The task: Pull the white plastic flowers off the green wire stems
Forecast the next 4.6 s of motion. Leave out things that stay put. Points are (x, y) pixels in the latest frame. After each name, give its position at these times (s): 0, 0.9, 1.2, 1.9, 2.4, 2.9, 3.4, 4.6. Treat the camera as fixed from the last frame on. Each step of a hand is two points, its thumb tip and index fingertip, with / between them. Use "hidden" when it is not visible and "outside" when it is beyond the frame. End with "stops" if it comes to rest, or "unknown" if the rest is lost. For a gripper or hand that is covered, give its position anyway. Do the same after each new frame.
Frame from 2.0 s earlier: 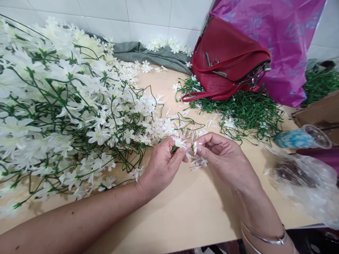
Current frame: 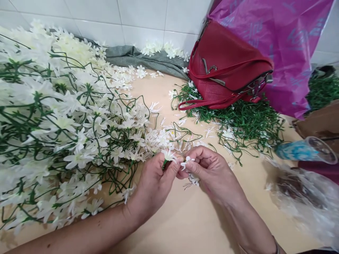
green wire sprig with white flower: (167, 158) (169, 163) (175, 164) (166, 161) (183, 191) (150, 199) hidden hidden
small white plastic flower: (187, 163) (191, 160) (191, 163) (188, 157) (201, 178) hidden hidden hidden
thin green wire stem: hidden hidden hidden (215, 148) (215, 148) (215, 148) (196, 172) (189, 172)
left hand: (183, 159)/(182, 169) (181, 160)/(182, 167) (179, 165)/(181, 172) (182, 159)/(179, 167) (185, 174)/(193, 175) (106, 190)/(148, 169) (208, 183)/(215, 164) (191, 178)/(204, 165)
right hand: (185, 163)/(191, 165) (189, 158)/(189, 161) (188, 159)/(191, 163) (217, 148)/(219, 145) (220, 151)/(218, 154) (225, 158)/(222, 165) (206, 171)/(208, 173) (205, 173)/(196, 176)

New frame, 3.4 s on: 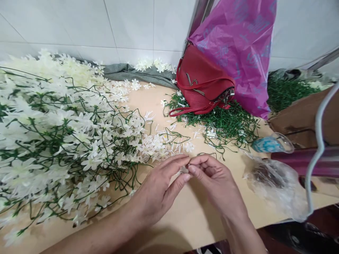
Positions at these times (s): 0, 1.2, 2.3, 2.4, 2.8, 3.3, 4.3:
thin green wire stem: (185, 168) (180, 169) (175, 162) (175, 161) (184, 162) (201, 155) (173, 156)
small white plastic flower: hidden (185, 168) (177, 159) (177, 159) (190, 160) (185, 159) (175, 157)
left hand: (189, 173)/(195, 160) (179, 172)/(188, 161) (173, 162)/(175, 163) (173, 161)/(175, 164) (176, 165)/(180, 163) (173, 161)/(178, 161) (169, 156)/(174, 150)
right hand: (188, 165)/(191, 166) (190, 167)/(183, 170) (178, 162)/(184, 155) (179, 162)/(184, 152) (195, 157)/(191, 158) (207, 154)/(203, 158) (177, 160)/(180, 158)

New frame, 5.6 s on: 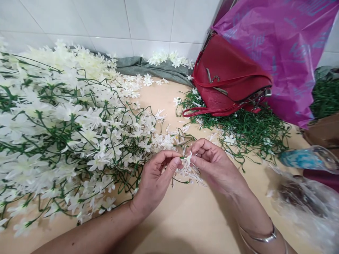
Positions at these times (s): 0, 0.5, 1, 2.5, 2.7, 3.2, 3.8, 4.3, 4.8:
thin green wire stem: (181, 159) (182, 161) (182, 162) (181, 160) (181, 162) (181, 163) (181, 163) (174, 153) (180, 160)
small white plastic flower: (188, 159) (187, 160) (186, 161) (187, 158) (185, 159) (185, 161) (185, 162) (179, 149) hidden
left hand: (178, 159)/(181, 160) (179, 160)/(181, 165) (180, 162)/(181, 166) (179, 161)/(181, 160) (178, 160)/(180, 164) (179, 162)/(181, 168) (181, 163)/(182, 169) (172, 156)/(170, 147) (171, 157)/(180, 162)
right hand: (188, 157)/(192, 154) (186, 157)/(191, 155) (185, 157)/(189, 158) (187, 156)/(188, 156) (185, 157)/(186, 158) (184, 159)/(186, 162) (183, 160)/(185, 163) (200, 146)/(201, 148) (207, 146)/(208, 150)

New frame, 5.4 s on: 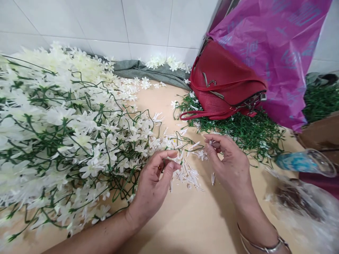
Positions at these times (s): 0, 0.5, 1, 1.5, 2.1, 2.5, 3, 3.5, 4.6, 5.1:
thin green wire stem: (171, 159) (170, 160) (171, 159) (177, 163) (172, 159) (159, 146) (164, 149) (169, 152) (164, 148) (159, 158)
small white plastic flower: hidden hidden (201, 153) (182, 166) (177, 161) (164, 143) (169, 147) (174, 150) (188, 143) (174, 163)
left hand: (172, 162)/(175, 156) (172, 161)/(175, 155) (169, 158)/(174, 155) (179, 165)/(183, 159) (173, 159)/(172, 162) (163, 143)/(164, 147) (168, 145)/(166, 147) (173, 151)/(172, 153) (169, 150)/(167, 140) (161, 151)/(162, 142)
right hand: (208, 143)/(203, 138) (213, 142)/(209, 139) (206, 156)/(204, 157) (185, 163)/(186, 170) (181, 152)/(190, 151) (166, 146)/(167, 151) (178, 151)/(176, 154) (176, 152)/(184, 153) (185, 142)/(188, 144) (169, 165)/(175, 167)

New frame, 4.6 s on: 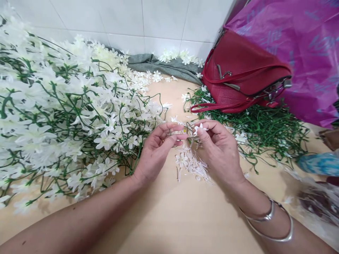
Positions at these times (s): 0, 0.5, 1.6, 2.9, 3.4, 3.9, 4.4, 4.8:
thin green wire stem: (175, 133) (169, 143) (181, 136) (182, 142) (183, 146) stops
small white plastic flower: (200, 130) (184, 149) (211, 130) (193, 139) (190, 140) stops
left hand: (180, 135)/(179, 126) (172, 135)/(173, 126) (180, 137)/(181, 138) (184, 142)/(184, 145) (182, 142)/(183, 146) stops
right hand: (198, 128)/(199, 131) (179, 150)/(185, 154) (211, 129)/(210, 130) (192, 138)/(194, 141) (186, 139)/(189, 142) (184, 139)/(187, 142) (186, 138)/(187, 137) (185, 139)/(188, 141)

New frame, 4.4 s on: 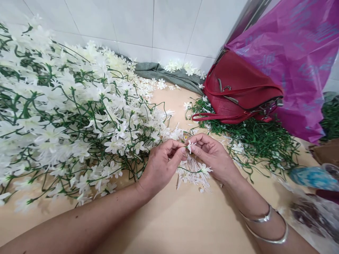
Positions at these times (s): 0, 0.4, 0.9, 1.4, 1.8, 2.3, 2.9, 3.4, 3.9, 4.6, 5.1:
thin green wire stem: (185, 152) (184, 152) (184, 151) (180, 147) (182, 149) (166, 140) (180, 159) (177, 155) stops
small white plastic flower: (190, 147) (189, 148) (188, 148) (188, 145) (190, 147) (177, 143) (190, 164) (190, 160) stops
left hand: (185, 149)/(185, 152) (184, 149)/(184, 154) (183, 147)/(183, 153) (181, 143)/(183, 146) (182, 144)/(184, 147) (164, 142)/(165, 125) (168, 151)/(179, 135) (205, 195)/(216, 189) (191, 187)/(210, 197) (162, 141)/(167, 151) (209, 121)/(211, 123)
right hand: (188, 146)/(189, 145) (187, 147)/(190, 148) (185, 146)/(188, 148) (193, 143)/(193, 139) (195, 141)/(192, 140) (188, 153)/(188, 148) (197, 139)/(193, 135) (207, 132)/(203, 134) (213, 131)/(206, 125) (213, 132)/(205, 130) (220, 129)/(211, 124)

